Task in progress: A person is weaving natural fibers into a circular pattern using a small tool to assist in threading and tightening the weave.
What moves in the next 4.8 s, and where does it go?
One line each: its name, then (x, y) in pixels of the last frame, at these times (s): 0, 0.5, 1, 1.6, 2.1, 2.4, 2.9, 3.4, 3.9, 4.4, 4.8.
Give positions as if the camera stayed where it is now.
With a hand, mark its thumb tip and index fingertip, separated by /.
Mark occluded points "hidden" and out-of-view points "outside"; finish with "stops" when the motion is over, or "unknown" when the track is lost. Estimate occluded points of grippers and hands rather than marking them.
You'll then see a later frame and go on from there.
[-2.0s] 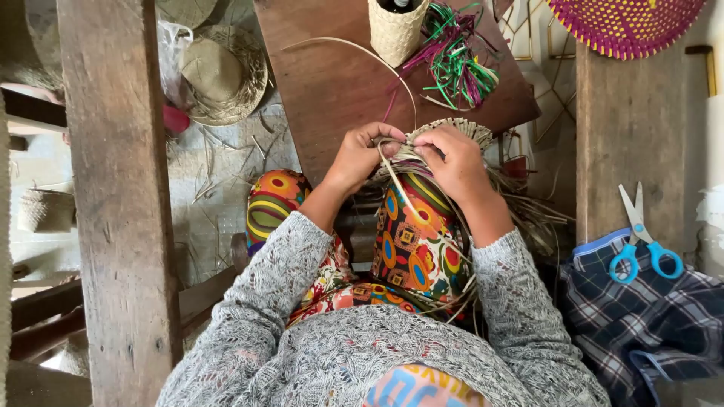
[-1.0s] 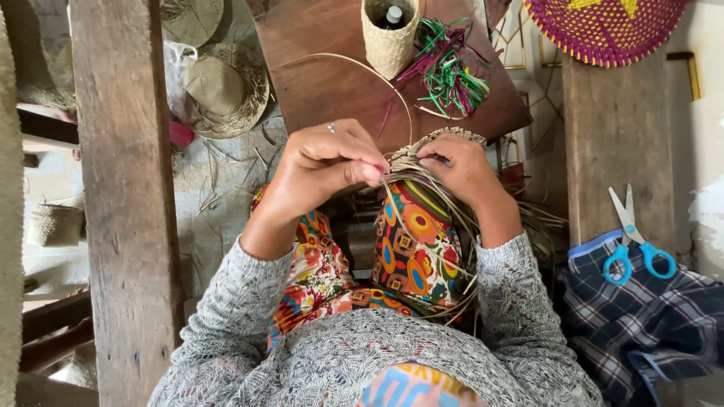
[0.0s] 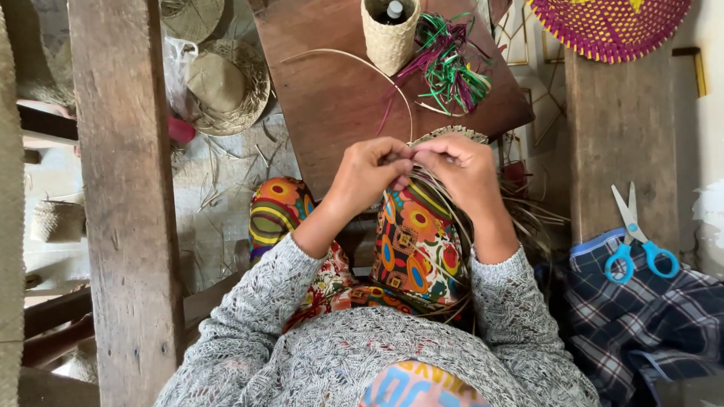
round woven straw piece with loose strands: (447, 142) (433, 149) (433, 148) (432, 148) (434, 148) (439, 152) (445, 156) (435, 150) (443, 154) (432, 151) (432, 147)
left hand: (409, 165)/(412, 157) (392, 155)/(392, 153) (387, 155)/(387, 157) (400, 152)/(395, 151) (401, 140)/(407, 134) (415, 145)/(418, 140) (411, 147)/(417, 142) (409, 145)/(414, 141) (405, 147)/(411, 143) (406, 146)/(412, 141) (408, 152)/(413, 144)
right hand: (413, 154)/(413, 148) (424, 157)/(420, 152) (419, 158)/(415, 155) (420, 160)/(412, 154) (440, 166)/(417, 152) (458, 181)/(432, 158) (507, 181)/(522, 172) (431, 158)/(433, 156) (472, 177)/(474, 172) (439, 158)/(440, 156) (423, 158)/(426, 154)

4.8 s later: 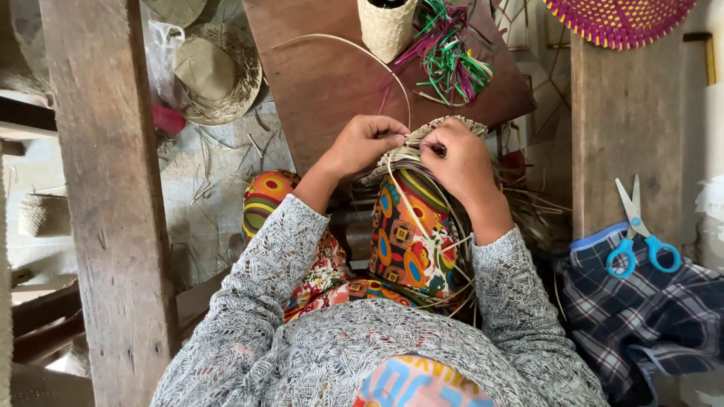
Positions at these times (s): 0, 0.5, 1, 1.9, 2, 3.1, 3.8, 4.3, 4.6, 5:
round woven straw piece with loose strands: (430, 138) (431, 138) (430, 146) (430, 139) (430, 138) (448, 162) (448, 163) (449, 158) (434, 148) (420, 145)
small pink-handled weaving tool: hidden hidden hidden (494, 163) (494, 163) hidden hidden hidden (516, 167) (502, 146)
left hand: (405, 143)/(410, 135) (406, 141)/(410, 133) (392, 134)/(403, 120) (396, 153)/(401, 136) (399, 153)/(402, 137) (427, 197)/(424, 195) (425, 196)/(419, 198) (408, 164)/(420, 158) (395, 147)/(399, 135) (395, 144)/(396, 129)
right hand: (420, 149)/(424, 146) (430, 151)/(438, 146) (457, 133)/(446, 128) (426, 151)/(417, 150) (429, 150)/(415, 151) (473, 174)/(454, 171) (474, 178)/(452, 179) (475, 166)/(468, 161) (440, 154)/(435, 151) (427, 145)/(420, 149)

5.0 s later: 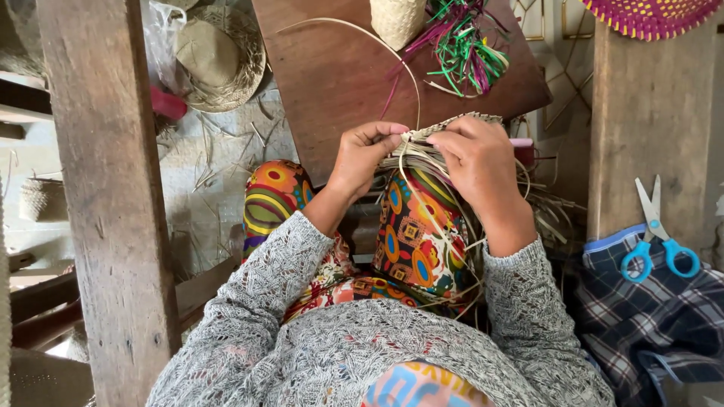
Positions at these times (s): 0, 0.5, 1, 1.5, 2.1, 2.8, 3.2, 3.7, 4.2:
round woven straw piece with loose strands: (430, 139) (425, 146) (417, 143) (411, 148) (456, 133) (453, 133) (454, 133) (474, 133) (475, 139)
small pink-handled weaving tool: (517, 142) (512, 142) (506, 126) (499, 92) (498, 192) hidden hidden hidden (447, 267)
left hand: (403, 137)/(405, 122) (406, 133)/(405, 123) (400, 136)/(400, 121) (398, 132)/(395, 125) (399, 135)/(406, 127) (404, 138)/(401, 127) (405, 138)/(401, 127) (424, 153)/(420, 142) (423, 164)/(419, 154)
right hand: (437, 139)/(431, 143) (434, 135)/(426, 141) (430, 126)/(423, 134) (424, 119)/(425, 136) (431, 156)/(422, 156) (419, 157)/(417, 152) (418, 152)/(415, 150) (435, 166)/(433, 163) (436, 182)/(434, 180)

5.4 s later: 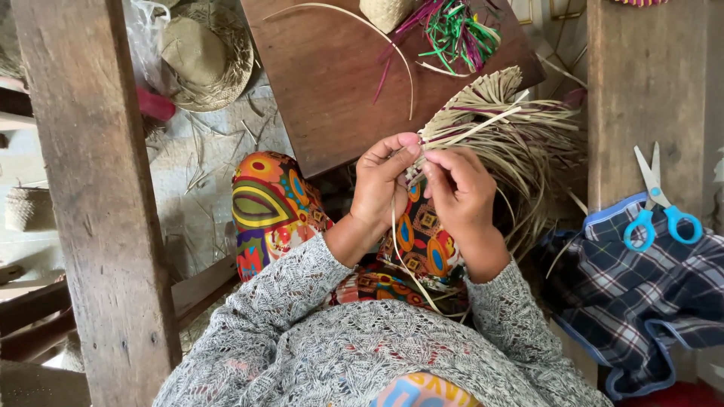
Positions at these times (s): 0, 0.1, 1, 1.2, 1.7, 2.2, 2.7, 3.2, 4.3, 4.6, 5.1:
round woven straw piece with loose strands: (467, 112) (470, 114) (460, 117) (439, 126) (430, 116) (430, 116) (435, 115) (439, 114) (454, 124) (456, 122) (463, 125)
small pink-handled weaving tool: (446, 238) (445, 237) (440, 115) (439, 89) (425, 73) (442, 74) (450, 76) (452, 74) hidden hidden hidden
left hand: (413, 145)/(411, 136) (417, 144)/(414, 136) (410, 135)/(411, 121) (409, 126)/(411, 120) (405, 96)/(403, 98) (400, 101)/(406, 99) (399, 101)/(410, 99) (409, 98)/(404, 113) (437, 136)/(427, 141) (445, 142)/(440, 153) (427, 137)/(408, 134)
right hand: (431, 159)/(428, 154) (435, 156)/(433, 151) (475, 131)/(474, 128) (450, 98)/(445, 95) (433, 80)/(434, 85) (446, 81)/(445, 87) (451, 82)/(449, 85) (451, 81)/(452, 84) (451, 79)/(452, 72) (461, 71)/(453, 68) (460, 77)/(460, 74)

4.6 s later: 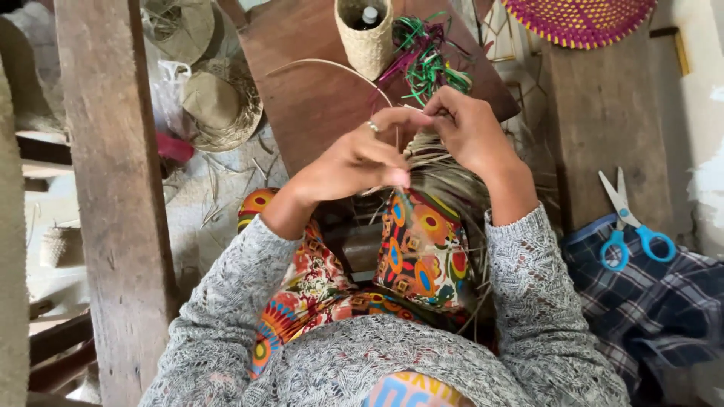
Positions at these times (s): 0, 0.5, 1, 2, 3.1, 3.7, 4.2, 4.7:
round woven straw piece with loose strands: (430, 159) (436, 162) (448, 185) (442, 273) (441, 283) (449, 290) (471, 305) (477, 296)
small pink-handled weaving tool: hidden hidden hidden hidden hidden hidden (707, 320) (698, 272)
left hand: (414, 179)/(413, 188) (403, 174)/(386, 172) (389, 222)/(381, 215) (428, 182)/(430, 176) (424, 206)/(431, 199) (428, 231)/(439, 228) (455, 236)/(474, 231) (476, 231)/(488, 225)
right hand: (435, 114)/(428, 112) (433, 120)/(432, 117) (456, 129)/(456, 129) (607, 79)/(620, 48) (526, 236)/(508, 227) (517, 253)/(505, 246) (529, 269)/(501, 250) (550, 242)/(505, 213)

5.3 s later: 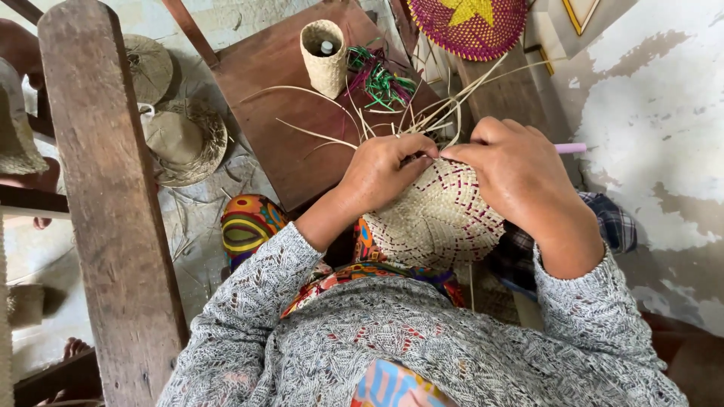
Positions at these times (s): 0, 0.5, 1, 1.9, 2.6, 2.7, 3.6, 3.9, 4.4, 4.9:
round woven straw piece with loose strands: (434, 214) (435, 198) (438, 198) (439, 199) (442, 200) stops
small pink-handled weaving tool: (562, 149) (549, 131) (543, 116) (547, 115) (536, 92) (532, 89) (527, 97) (523, 99) (513, 108) (528, 99)
left hand: (426, 161)/(434, 154) (432, 145)/(440, 141) (441, 145)/(450, 142) (446, 149)/(453, 145) (449, 151)/(455, 145) (449, 152)/(454, 145) (451, 151)/(449, 151) (448, 152)/(448, 153) (446, 152)/(449, 148) (448, 166)/(454, 153)
right hand: (479, 166)/(444, 153) (478, 152)/(448, 142) (477, 149)/(456, 152) (486, 147)/(457, 149) (482, 143)/(459, 151) (481, 143)/(458, 153) (477, 152)/(474, 161) (473, 158)/(474, 163) (461, 145)/(457, 151) (473, 154)/(457, 162)

